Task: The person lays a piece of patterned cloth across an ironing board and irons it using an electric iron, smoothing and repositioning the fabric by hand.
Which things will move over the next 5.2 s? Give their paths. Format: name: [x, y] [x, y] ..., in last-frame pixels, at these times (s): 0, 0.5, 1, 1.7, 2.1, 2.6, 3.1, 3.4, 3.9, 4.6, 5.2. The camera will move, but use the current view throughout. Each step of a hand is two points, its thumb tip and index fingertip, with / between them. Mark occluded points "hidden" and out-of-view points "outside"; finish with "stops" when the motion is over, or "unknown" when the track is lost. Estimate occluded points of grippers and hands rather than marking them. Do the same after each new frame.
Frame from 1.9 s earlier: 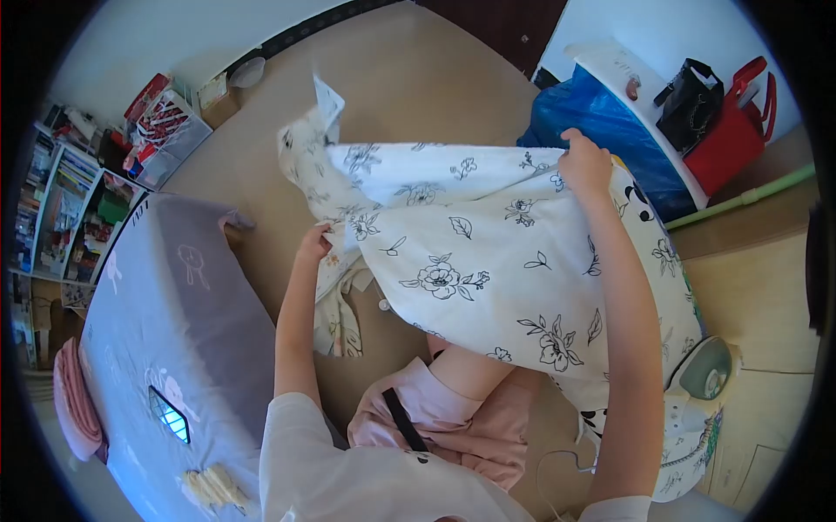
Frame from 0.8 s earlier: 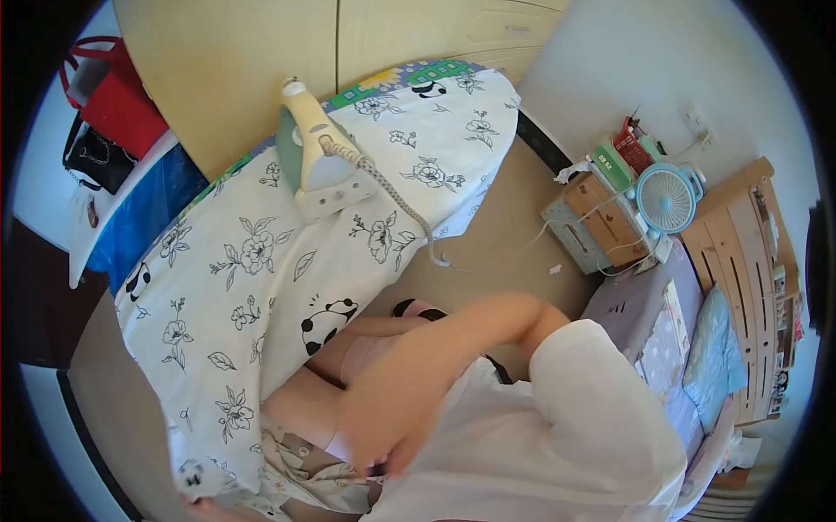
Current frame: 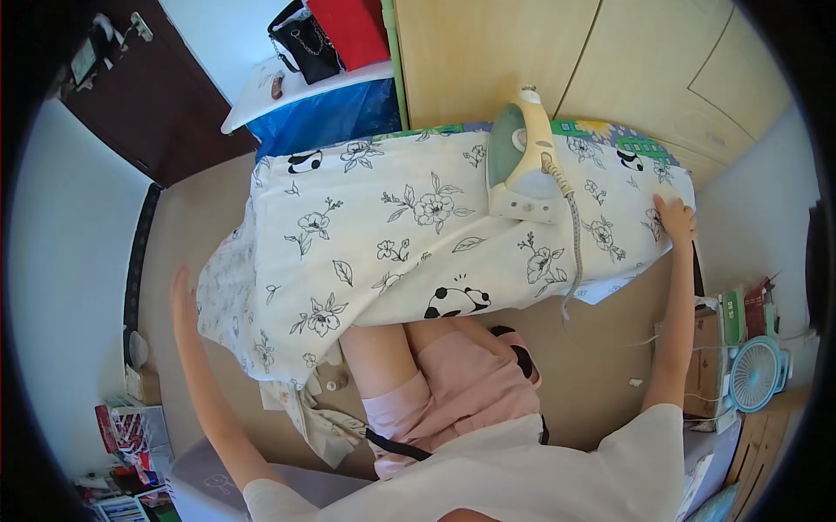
white floral and panda print cloth: [425, 228] [437, 234] [444, 242] [448, 246] [447, 224] [434, 222] [440, 225] [411, 220] [410, 229] [408, 222] [456, 220]
left hand: [193, 283]/[188, 270] [404, 339]/[423, 323] [444, 353]/[453, 342] [315, 193]/[315, 168] [286, 172]/[286, 156] [286, 173]/[282, 155] [297, 175]/[282, 154] [271, 188]/[251, 172] [380, 192]/[376, 159] [264, 204]/[246, 186] [514, 103]/[515, 107]
right hand: [653, 199]/[675, 203] [687, 218]/[671, 215] [697, 206]/[700, 220] [682, 174]/[678, 185] [687, 176]/[692, 182] [692, 175]/[697, 185] [604, 137]/[604, 119] [597, 147]/[602, 128] stops

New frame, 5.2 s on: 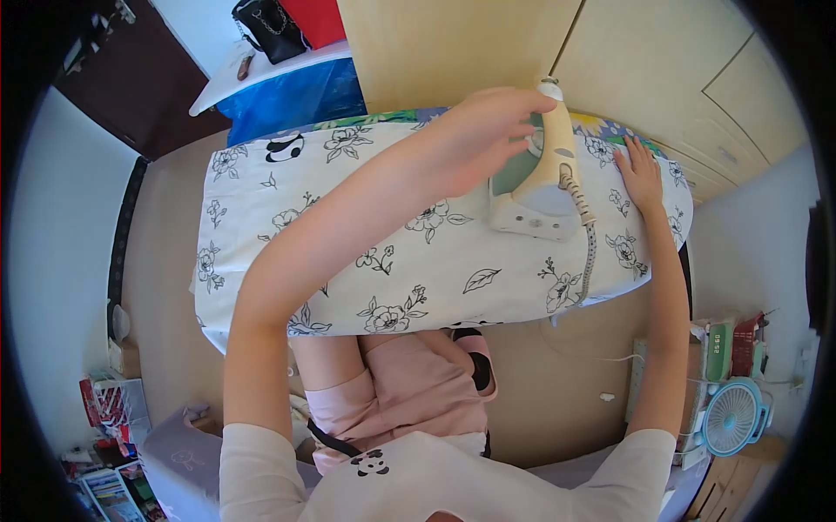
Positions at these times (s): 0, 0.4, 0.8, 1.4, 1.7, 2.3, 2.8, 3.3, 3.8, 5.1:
cream and green electric iron: [536, 170] [539, 176] [518, 179] [431, 168] [381, 165] [296, 170] [250, 147] [383, 142] [387, 155] [394, 151]
left hand: [540, 102]/[537, 106] [577, 124]/[580, 137] [551, 122]/[551, 131] [452, 113]/[453, 125] [387, 113]/[393, 123] [277, 129]/[298, 132] [247, 137]/[245, 134] [361, 128]/[366, 108] [375, 130]/[383, 115] [408, 121]/[384, 105]

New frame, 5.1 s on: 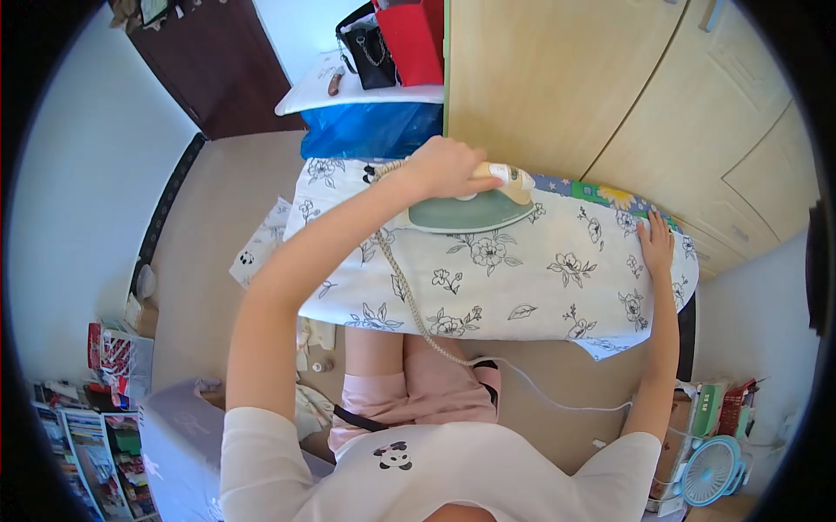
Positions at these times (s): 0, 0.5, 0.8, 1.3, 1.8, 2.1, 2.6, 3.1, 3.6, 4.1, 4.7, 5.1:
left hand: [494, 185]/[475, 167] [496, 178]/[491, 166] [538, 358]/[540, 332] outside/[597, 511] [304, 513]/outside [236, 504]/outside [199, 509]/outside [216, 493]/[228, 498] [184, 486]/[191, 479] outside outside outside

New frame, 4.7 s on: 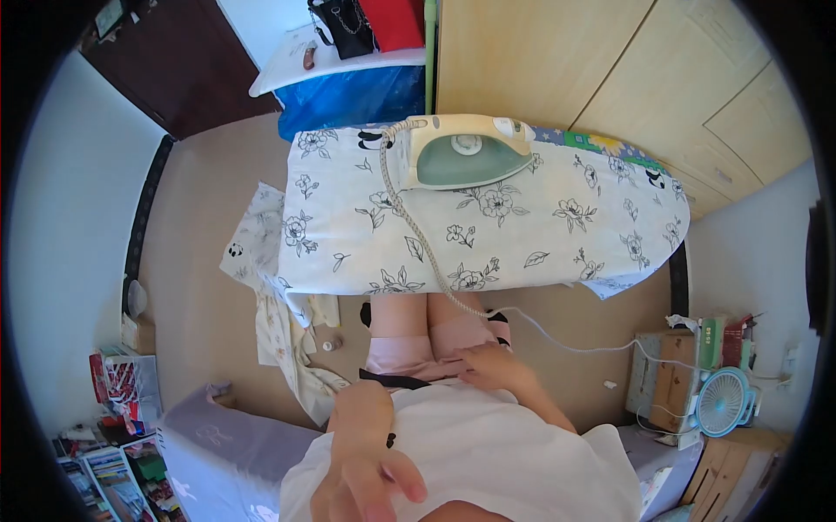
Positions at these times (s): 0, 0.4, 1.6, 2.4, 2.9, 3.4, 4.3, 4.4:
cream and green electric iron: [466, 153] [466, 153] [466, 153] [466, 153] [455, 155] [485, 177] [571, 135] [576, 131]
left hand: outside outside outside outside [357, 274]/[348, 243] [360, 277]/[352, 255] stops
right hand: [466, 378]/[458, 358] [463, 372]/[456, 352] [464, 367]/[456, 344] [463, 369]/[453, 345] [471, 146]/[453, 115] [494, 153]/[479, 150] [584, 122]/[568, 78] [589, 117]/[575, 72]

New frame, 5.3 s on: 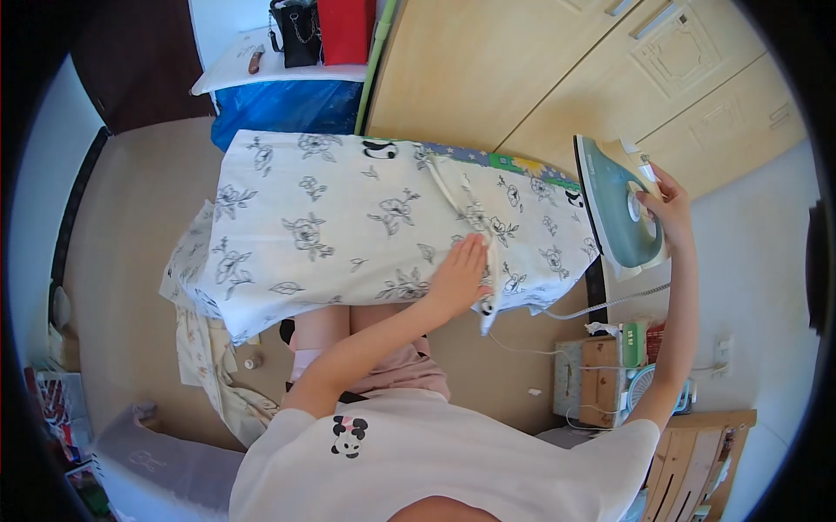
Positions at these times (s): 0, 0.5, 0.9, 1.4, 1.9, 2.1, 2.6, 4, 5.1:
white floral and panda print cloth: [392, 228] [398, 230] [394, 254] [394, 254] [422, 242] [432, 235] [450, 246] [418, 241] [378, 233]
cream and green electric iron: [620, 206] [581, 202] [404, 180] [366, 194] [366, 194] [366, 194] [366, 194] [366, 194] [396, 144]
left hand: [489, 291]/[482, 249] [357, 254]/[345, 219] [303, 259]/[272, 217] [298, 262]/[268, 223] [296, 254]/[278, 215] [309, 251]/[297, 207] [283, 319]/[272, 285] [351, 310]/[352, 280] [316, 298]/[312, 283]
right hand: [640, 197]/[644, 164] [606, 194]/[607, 150] [416, 171]/[403, 125] [417, 136]/[406, 124] [552, 201]/[557, 193] [571, 198]/[574, 191] [590, 258]/[589, 265] [606, 230]/[605, 229] [392, 125]/[392, 108]

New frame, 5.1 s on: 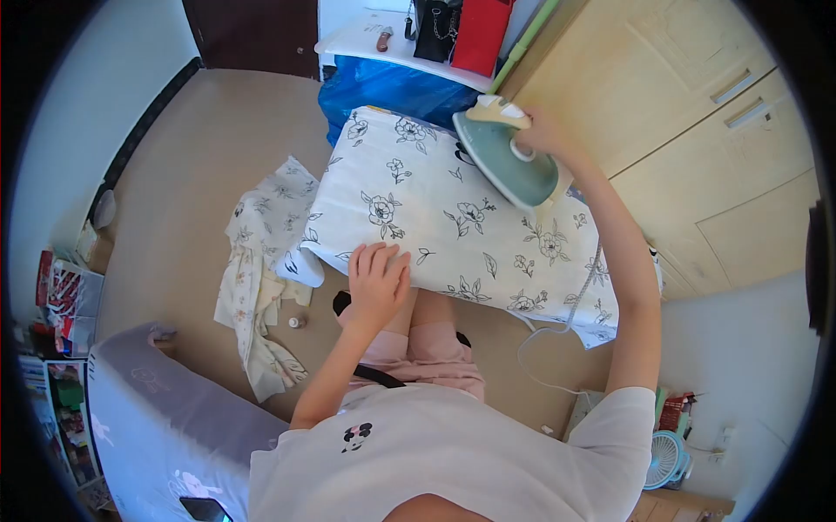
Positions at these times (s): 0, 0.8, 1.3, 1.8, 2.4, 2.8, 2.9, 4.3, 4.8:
cream and green electric iron: [509, 157] [454, 164] [460, 169] [463, 158] [466, 169] [470, 166] [471, 167] [556, 173] [499, 196]
left hand: [404, 272]/[405, 257] [402, 276]/[405, 259] [402, 275]/[406, 257] [401, 273]/[406, 256] [400, 273]/[405, 256] [400, 274]/[405, 255] [400, 275]/[406, 255] [404, 280]/[406, 256] [382, 293]/[381, 280]
right hand: [514, 138]/[514, 123] [448, 146]/[471, 139] [454, 153]/[478, 142] [457, 142]/[479, 134] [466, 151]/[485, 140] [468, 143]/[489, 137] [468, 147]/[488, 139] [554, 141]/[570, 153] [498, 176]/[521, 176]

